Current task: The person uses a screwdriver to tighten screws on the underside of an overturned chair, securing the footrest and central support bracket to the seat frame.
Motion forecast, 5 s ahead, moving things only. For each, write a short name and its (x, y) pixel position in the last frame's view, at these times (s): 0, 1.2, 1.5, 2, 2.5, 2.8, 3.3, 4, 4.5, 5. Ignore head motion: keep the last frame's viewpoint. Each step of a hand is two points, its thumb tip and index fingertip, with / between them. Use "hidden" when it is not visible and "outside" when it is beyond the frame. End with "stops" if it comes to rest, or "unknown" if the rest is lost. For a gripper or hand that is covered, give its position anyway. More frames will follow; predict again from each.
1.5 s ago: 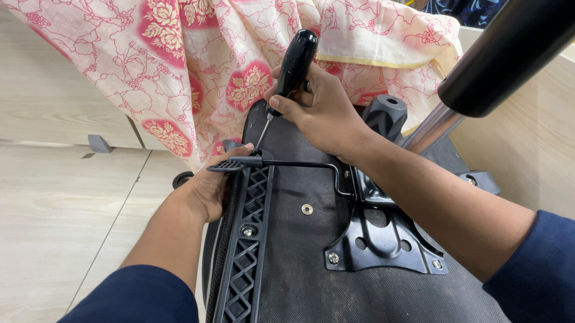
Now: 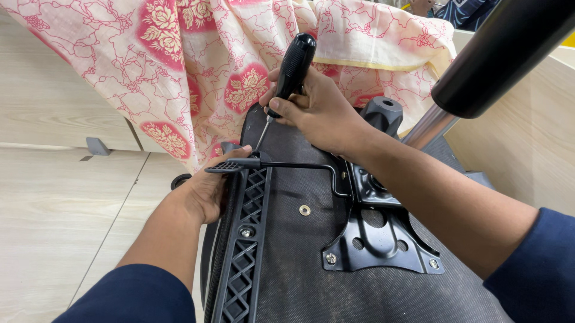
black-handled screwdriver: (287, 83) (296, 89) (292, 89) (307, 92) (305, 91) (290, 92) (274, 90) (279, 82) (303, 88) (301, 84)
left hand: (248, 149)/(255, 164) (251, 155)/(257, 165) (249, 152)/(257, 168) (247, 152)/(257, 169) (247, 152)/(257, 168) (249, 151)/(261, 170) (250, 150)/(262, 166) (222, 138)/(224, 157) (262, 101)/(235, 105) (277, 142)/(255, 147)
right hand: (274, 104)/(271, 79) (278, 109)/(277, 83) (274, 106)/(270, 98) (289, 101)/(285, 100) (286, 105)/(282, 102) (275, 112)/(266, 101) (261, 120)/(258, 113) (259, 114)/(260, 109) (279, 104)/(279, 104) (277, 103)/(276, 100)

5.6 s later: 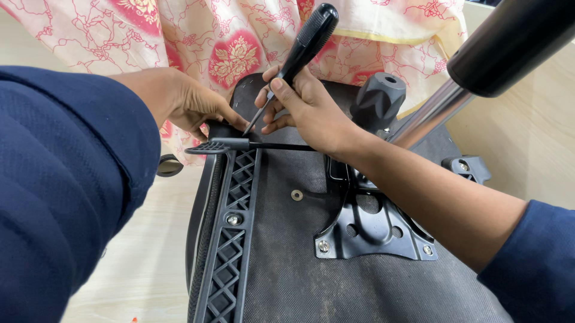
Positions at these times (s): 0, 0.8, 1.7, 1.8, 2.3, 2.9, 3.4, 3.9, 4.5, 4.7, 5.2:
black-handled screwdriver: (296, 62) (258, 54) (246, 50) (241, 51) (243, 53) (268, 58) (261, 62) (259, 63) (243, 62) (256, 61) (259, 61)
left hand: (246, 130)/(243, 134) (254, 133)/(249, 127) (243, 129)/(243, 130) (243, 129)/(243, 131) (241, 132)/(236, 106) (237, 121)/(231, 122) (222, 127)/(245, 153) (227, 133)/(242, 149) stops
right hand: (275, 79)/(269, 79) (238, 92)/(244, 77) (235, 85)/(233, 76) (232, 89)/(234, 82) (228, 84)/(241, 84) (243, 81)/(249, 80) (243, 84)/(238, 77) (244, 91)/(245, 81) (230, 93)/(238, 88) (234, 88)/(241, 86) (250, 98)/(242, 77)

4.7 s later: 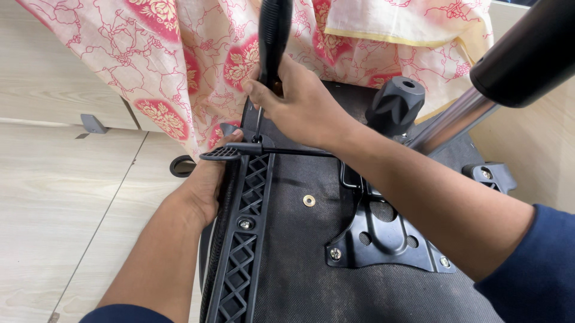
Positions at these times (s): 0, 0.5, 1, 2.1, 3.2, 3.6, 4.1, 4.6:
black-handled screwdriver: (270, 57) (274, 59) (272, 59) (269, 66) (283, 61) (272, 58) (275, 61) (286, 62)
left hand: (240, 132)/(254, 149) (240, 132)/(254, 149) (238, 132)/(253, 146) (239, 133)/(261, 150) (268, 153)/(262, 147) stops
right hand: (246, 86)/(254, 84) (262, 98)/(255, 74) (252, 97)/(255, 90) (248, 103)/(251, 95) (270, 87)/(267, 66) (261, 93)/(261, 69) (255, 97)/(263, 77) (260, 80)/(263, 65)

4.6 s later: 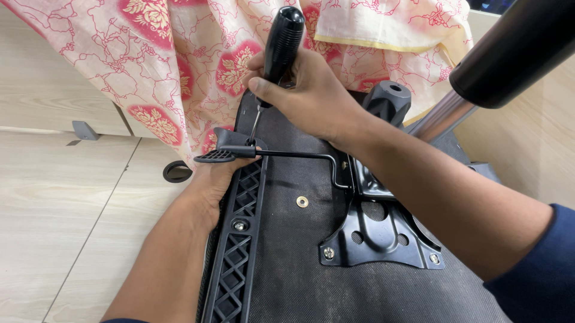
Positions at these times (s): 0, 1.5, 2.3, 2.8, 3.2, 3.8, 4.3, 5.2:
black-handled screwdriver: (276, 67) (274, 67) (273, 65) (247, 65) (275, 67) (286, 77) (273, 68) (268, 63)
right hand: (251, 85)/(254, 70) (258, 96)/(277, 81) (262, 99)/(256, 87) (243, 101)/(244, 88) (253, 98)/(268, 95) (264, 101)/(262, 82) (253, 101)/(255, 93) (247, 94)/(262, 92)

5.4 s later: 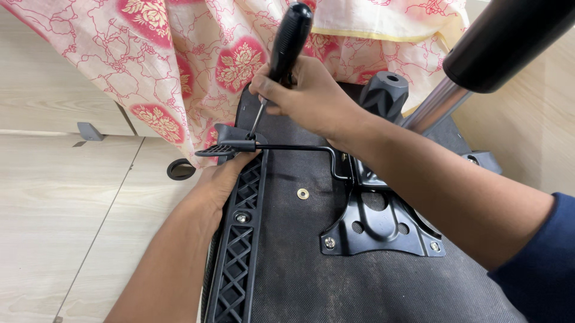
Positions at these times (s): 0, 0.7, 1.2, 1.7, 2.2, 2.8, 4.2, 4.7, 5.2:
black-handled screwdriver: (282, 61) (273, 63) (261, 61) (256, 61) (289, 64) (278, 70) (359, 156) (397, 171) (443, 174)
left hand: (259, 149)/(253, 147) (260, 147)/(250, 142) (261, 147)/(249, 140) (261, 147)/(251, 140) (261, 148)/(255, 143) (261, 148)/(252, 139) (220, 158)/(248, 173) (222, 164)/(240, 158) (261, 174)/(234, 171)
right hand: (255, 83)/(255, 86) (260, 88)/(252, 67) (246, 93)/(247, 84) (240, 88)/(250, 86) (257, 87)/(270, 94) (247, 92)/(270, 92) (329, 157)/(335, 141) (368, 165)/(370, 153) (411, 162)/(401, 165)

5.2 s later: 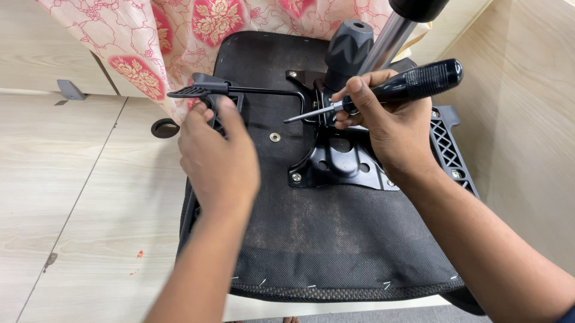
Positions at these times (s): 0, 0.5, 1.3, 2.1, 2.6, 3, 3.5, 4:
black-handled screwdriver: (382, 92) (369, 104) (359, 102) (340, 99) (338, 101) (335, 101) (330, 100) (349, 102)
left hand: (225, 96)/(203, 99) (290, 183)/(293, 173) (301, 179)/(295, 170) (302, 180)/(293, 172) (302, 179)/(290, 174) (303, 179)/(290, 172) (307, 177)/(290, 173) (307, 177)/(292, 177)
right hand: (354, 80)/(350, 89) (340, 94)/(337, 117) (320, 106)/(327, 119) (317, 116)/(307, 117) (324, 129)/(317, 94) (315, 130)/(312, 109) (303, 128)/(308, 119) (321, 124)/(321, 87)

